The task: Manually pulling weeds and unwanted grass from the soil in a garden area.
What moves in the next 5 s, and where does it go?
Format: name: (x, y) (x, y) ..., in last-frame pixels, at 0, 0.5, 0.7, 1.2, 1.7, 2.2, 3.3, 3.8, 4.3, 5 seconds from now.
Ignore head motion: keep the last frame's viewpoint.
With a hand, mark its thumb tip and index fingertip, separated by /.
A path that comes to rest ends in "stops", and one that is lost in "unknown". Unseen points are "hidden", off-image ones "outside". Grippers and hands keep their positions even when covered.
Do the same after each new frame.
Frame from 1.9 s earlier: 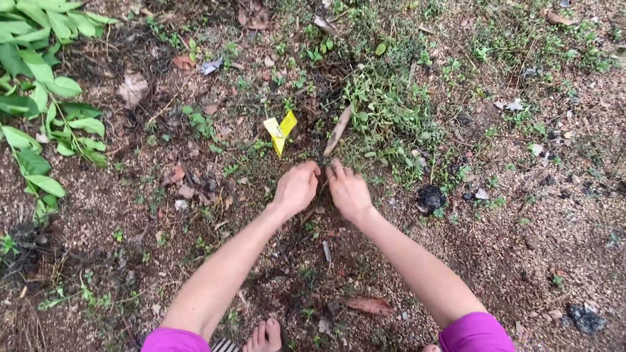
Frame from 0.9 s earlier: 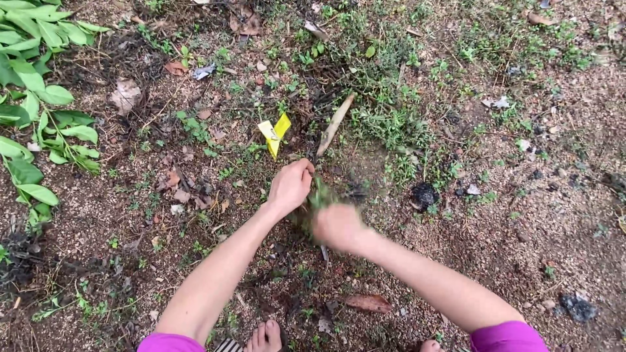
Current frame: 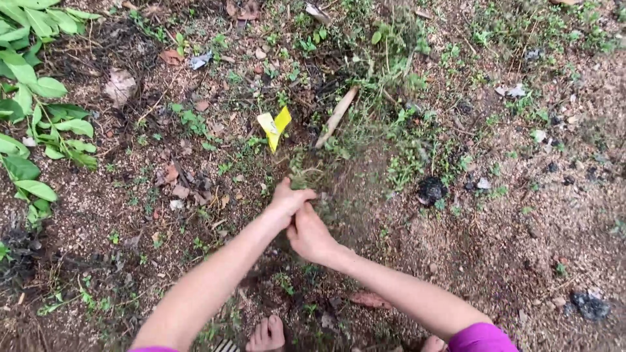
large clump of green weeds: (337, 152) (41, 261) outside outside stops
left hand: (315, 192)/(298, 180) (36, 217)/(27, 204) (47, 232)/outside (331, 186)/(335, 178) (332, 173)/(327, 165) (342, 166)/(340, 166) (296, 180)/(295, 174) (278, 179)/(277, 157) (268, 195)/(274, 183) (255, 169)/(249, 174)
right hand: (295, 227)/(293, 209) (322, 181)/(320, 171) (333, 174)/(353, 148) (340, 214)/(351, 222) (380, 196)/(386, 194) (377, 201)/(372, 174) (320, 197)/(326, 203) (309, 196)/(310, 205) (295, 196)/(298, 205) (285, 192)/(290, 200)

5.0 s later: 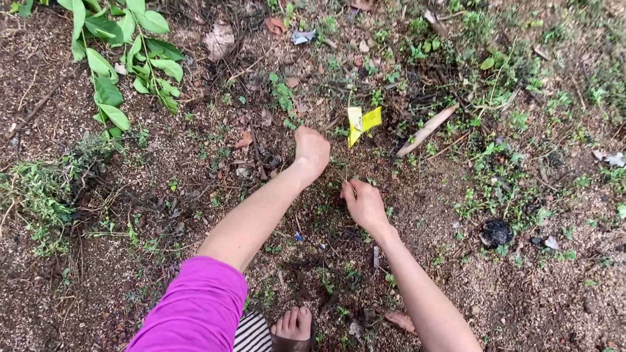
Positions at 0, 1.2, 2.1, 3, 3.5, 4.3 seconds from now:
handful of small leafy weeds: (304, 132) (287, 147) (325, 186) (325, 241) (344, 172) (330, 172)
left hand: (318, 152)/(311, 156) (297, 153)/(291, 155) (317, 198)/(310, 202) (304, 247)/(302, 250) (346, 180)/(346, 174) (331, 183)/(344, 160)
right hand: (347, 184)/(347, 193) (348, 184)/(347, 192) (356, 188)/(359, 185) (331, 255)/(337, 255) (377, 204)/(383, 209) (345, 191)/(352, 185)

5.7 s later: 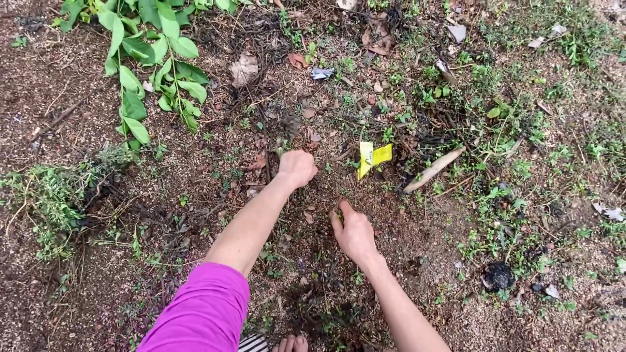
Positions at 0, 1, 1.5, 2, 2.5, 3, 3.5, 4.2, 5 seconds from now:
handful of small leafy weeds: (286, 151) (196, 206) (184, 214) stops
left hand: (308, 168)/(300, 173) (214, 207)/(204, 210) (280, 223)/(283, 213) (322, 219)/(304, 194) (311, 219)/(306, 225) (332, 235)/(329, 224) (359, 275)/(352, 278) (404, 230)/(397, 228) (419, 232)/(413, 230)
right hand: (334, 214)/(339, 211) (299, 239)/(298, 229) (331, 263)/(330, 254) (366, 246)/(372, 241) (389, 234)/(400, 237) (366, 237)/(371, 236) (497, 229)/(514, 237) (511, 197)/(508, 213) (509, 215)/(502, 232)

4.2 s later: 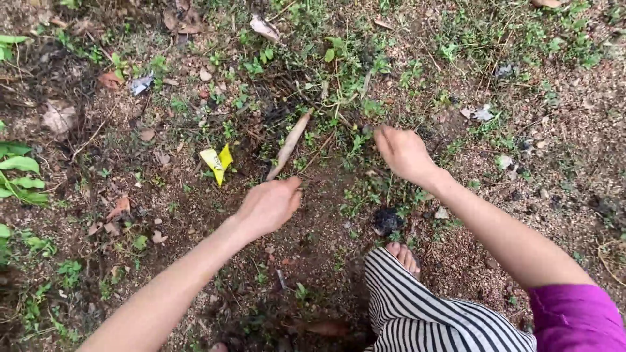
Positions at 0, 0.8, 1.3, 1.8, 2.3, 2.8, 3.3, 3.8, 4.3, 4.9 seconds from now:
left hand: (295, 195)/(290, 195) (317, 188)/(314, 188) (342, 189)/(337, 189) (362, 168)/(355, 172) (365, 195)/(356, 184) (396, 196)/(383, 201) (388, 195)/(384, 195) (414, 175)/(407, 174) (430, 178)/(424, 179) (433, 181)/(424, 178)
right hand: (377, 128)/(384, 141) (379, 143)/(380, 161) (388, 168)/(394, 175) (375, 175)/(384, 173) (416, 185)/(426, 199) (445, 204)/(442, 222) (405, 213)/(407, 222) (435, 135)/(446, 139) (486, 140)/(491, 129) (476, 135)/(483, 124)

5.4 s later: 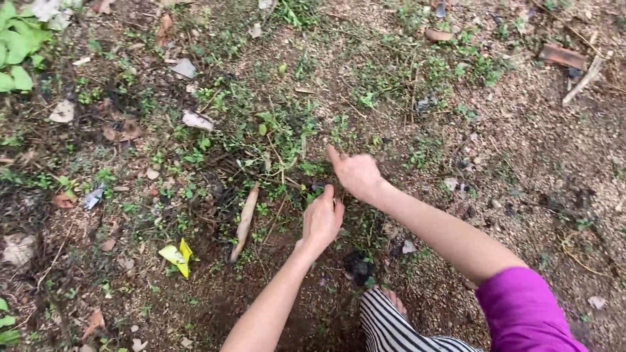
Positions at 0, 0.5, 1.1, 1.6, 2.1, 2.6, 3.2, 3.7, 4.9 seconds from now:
yellow wrapper: (178, 256) (178, 256) (178, 256) (178, 256) (178, 256) (178, 256) (178, 256) (199, 226) outside
pale wooden stick: (246, 222) (246, 222) (246, 222) (246, 222) (246, 222) (246, 222) (264, 207) outside outside
tangle of long-stemmed weeds: (277, 145) (277, 145) (277, 145) (277, 145) (276, 146) (268, 150) (282, 212) (252, 204) outside
pale grey crumpled scrap: (367, 149) (324, 157) (330, 162) stops
left hand: (338, 204)/(332, 194) (310, 177)/(307, 161) (338, 210)/(335, 218) (291, 179)/(297, 159) (304, 173)/(296, 169) (308, 211)/(300, 207) (242, 239)/(251, 212) (265, 235)/(210, 205) (163, 251)/(159, 241)
right hand: (344, 168)/(334, 145) (333, 180)/(339, 181) (338, 180)/(346, 182) (332, 148)/(334, 143) (314, 204)/(318, 201) (275, 154)/(271, 112) (292, 209)/(294, 208) (268, 178)/(279, 145) (239, 220)/(240, 198)

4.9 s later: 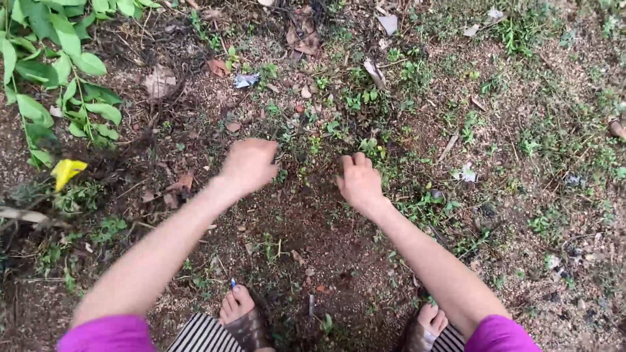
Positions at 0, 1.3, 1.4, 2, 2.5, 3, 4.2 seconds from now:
left hand: (268, 165)/(269, 155) (308, 186)/(308, 159) (304, 183)/(302, 165) (328, 195)/(320, 194) (370, 198)/(367, 186) (358, 205)/(351, 208) (361, 180)/(352, 192)
right hand: (338, 178)/(349, 161) (353, 195)/(363, 196) (353, 197)/(363, 198) (325, 238)/(337, 237) (404, 156)/(413, 154) (380, 195)/(392, 209) (370, 172)/(375, 171)

